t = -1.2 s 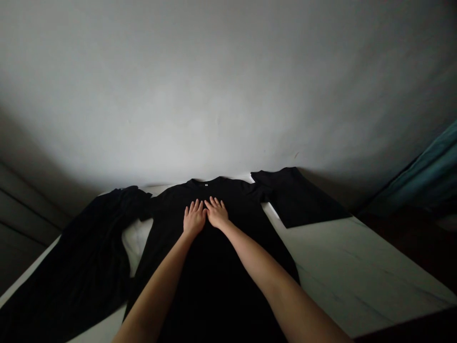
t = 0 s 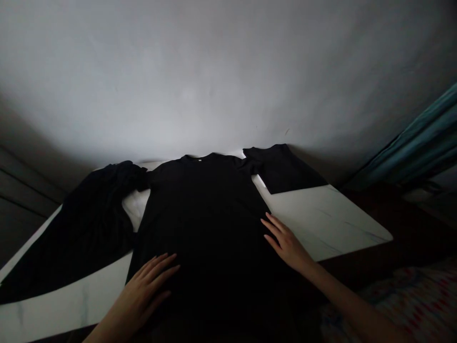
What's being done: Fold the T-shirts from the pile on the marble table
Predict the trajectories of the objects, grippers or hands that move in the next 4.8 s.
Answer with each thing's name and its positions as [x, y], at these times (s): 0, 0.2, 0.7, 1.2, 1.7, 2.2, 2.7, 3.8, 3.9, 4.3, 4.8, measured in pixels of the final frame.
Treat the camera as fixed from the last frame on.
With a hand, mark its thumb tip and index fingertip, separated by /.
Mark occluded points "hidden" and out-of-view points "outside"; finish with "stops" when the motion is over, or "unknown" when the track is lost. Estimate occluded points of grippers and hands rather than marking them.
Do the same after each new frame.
black T-shirt with white neck label: [205, 224] [206, 224] [205, 224] [208, 225] [207, 211] [207, 206] [206, 210] stops
left hand: [168, 283]/[178, 265] [152, 239]/[147, 230] [142, 265]/[135, 265] [154, 209]/[151, 207] [172, 161]/[172, 163] [178, 162]/[178, 161] [200, 180]/[202, 172] [183, 185]/[188, 178] [183, 185]/[188, 178] [189, 179]/[189, 175] [176, 167]/[172, 161]
right hand: [266, 232]/[261, 219] [265, 217]/[266, 208] [274, 229]/[283, 236] [265, 200]/[266, 204] [228, 156]/[226, 156] [224, 156]/[224, 157] [209, 183]/[203, 173] [189, 217]/[180, 208] [191, 196]/[189, 185] [193, 181]/[190, 181] [217, 162]/[222, 156]

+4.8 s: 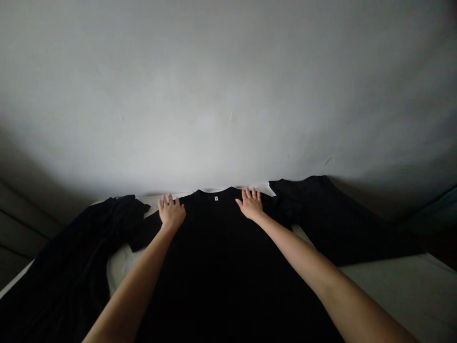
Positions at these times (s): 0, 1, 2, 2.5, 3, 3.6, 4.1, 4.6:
left hand: [186, 204]/[181, 195] [202, 206]/[196, 196] stops
right hand: [238, 198]/[243, 190] [226, 197]/[229, 190] [247, 207]/[253, 198] [233, 197]/[233, 192] [229, 197]/[233, 189] [238, 199]/[238, 190] [242, 194]/[243, 188] [244, 203]/[246, 194]

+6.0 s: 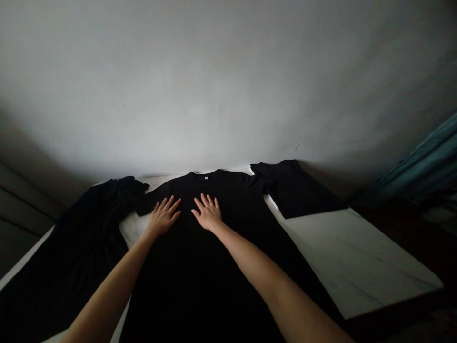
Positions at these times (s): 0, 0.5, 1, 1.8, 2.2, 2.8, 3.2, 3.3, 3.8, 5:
black T-shirt with white neck label: [211, 250] [211, 250] [211, 250] [211, 250] [211, 250] [211, 250] [211, 250] [211, 250] [211, 250] [206, 223]
left hand: [179, 212]/[180, 200] [196, 217]/[195, 206] [191, 257]/[190, 236] [185, 282]/[193, 258] [193, 229]/[196, 215] [211, 267]/[212, 243] outside/[144, 317] outside/[148, 307] [158, 195]/[156, 193] [244, 173]/[245, 171]
right hand: [192, 209]/[196, 198] [225, 215]/[230, 204] [238, 232]/[242, 216] [257, 246]/[258, 227] [240, 210]/[240, 198] [213, 258]/[212, 236] [296, 295]/[294, 263] [295, 290]/[294, 260] [195, 212]/[192, 207] [264, 179]/[269, 182]

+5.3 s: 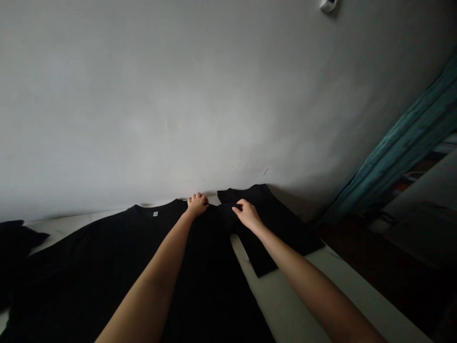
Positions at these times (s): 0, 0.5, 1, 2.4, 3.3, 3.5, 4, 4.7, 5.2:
black T-shirt with white neck label: [150, 284] [151, 285] [149, 294] [148, 301] [153, 306] [155, 305] [156, 313] stops
left hand: [207, 205]/[207, 202] [206, 204]/[210, 202] [207, 213]/[208, 203] [210, 217]/[210, 207] unknown
right hand: [235, 208]/[236, 207] [235, 212]/[235, 206] [230, 210]/[230, 211] [234, 210]/[238, 216] [233, 222]/[234, 214] [240, 228]/[237, 224] [206, 216]/[209, 208] [143, 246]/[152, 228] [111, 249]/[113, 239]

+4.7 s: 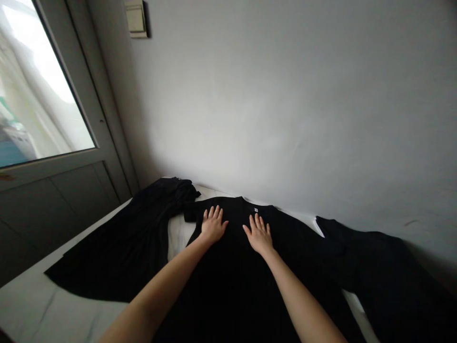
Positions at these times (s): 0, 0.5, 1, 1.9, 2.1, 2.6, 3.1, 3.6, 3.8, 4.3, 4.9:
black T-shirt with white neck label: [250, 278] [250, 278] [242, 277] [243, 286] [251, 290] [259, 296] [253, 284] stops
left hand: [228, 222]/[225, 210] [185, 238]/[183, 231] [194, 224]/[182, 222] [208, 221]/[210, 219] [221, 228]/[226, 226] [243, 235]/[251, 237] [234, 202]/[239, 202] [239, 196]/[238, 198] [241, 195]/[239, 196] [237, 196]/[237, 197] [235, 198]/[236, 199]
right hand: [247, 224]/[252, 215] [231, 215]/[231, 210] [193, 209]/[188, 201] [236, 202]/[235, 199] [250, 208]/[248, 205] [270, 222]/[266, 220] [267, 224]/[264, 223] [262, 220]/[262, 222] [264, 224]/[262, 220] [264, 225]/[260, 222] [262, 227]/[256, 222]

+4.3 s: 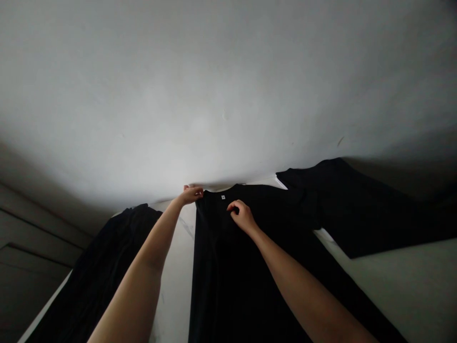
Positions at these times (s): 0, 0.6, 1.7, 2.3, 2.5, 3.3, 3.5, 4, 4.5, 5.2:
black T-shirt with white neck label: [248, 272] [249, 271] [251, 275] [257, 269] [257, 266] [264, 265] [265, 265] [263, 263] [263, 275] [263, 275]
left hand: [201, 196]/[202, 197] [200, 199]/[202, 198] [203, 208]/[204, 200] [201, 209]/[199, 199] [199, 217]/[196, 206] [203, 224]/[198, 213] [204, 224]/[200, 210] [206, 225]/[206, 212] [206, 225]/[205, 212] [207, 244]/[211, 228]
right hand: [234, 212]/[229, 211] [235, 214]/[226, 213] [237, 215]/[228, 214] [239, 211]/[230, 208] [218, 199]/[214, 199] [195, 201]/[200, 199] [196, 200]/[201, 198] [199, 194]/[195, 194] [197, 210]/[194, 203] [230, 267]/[214, 258]

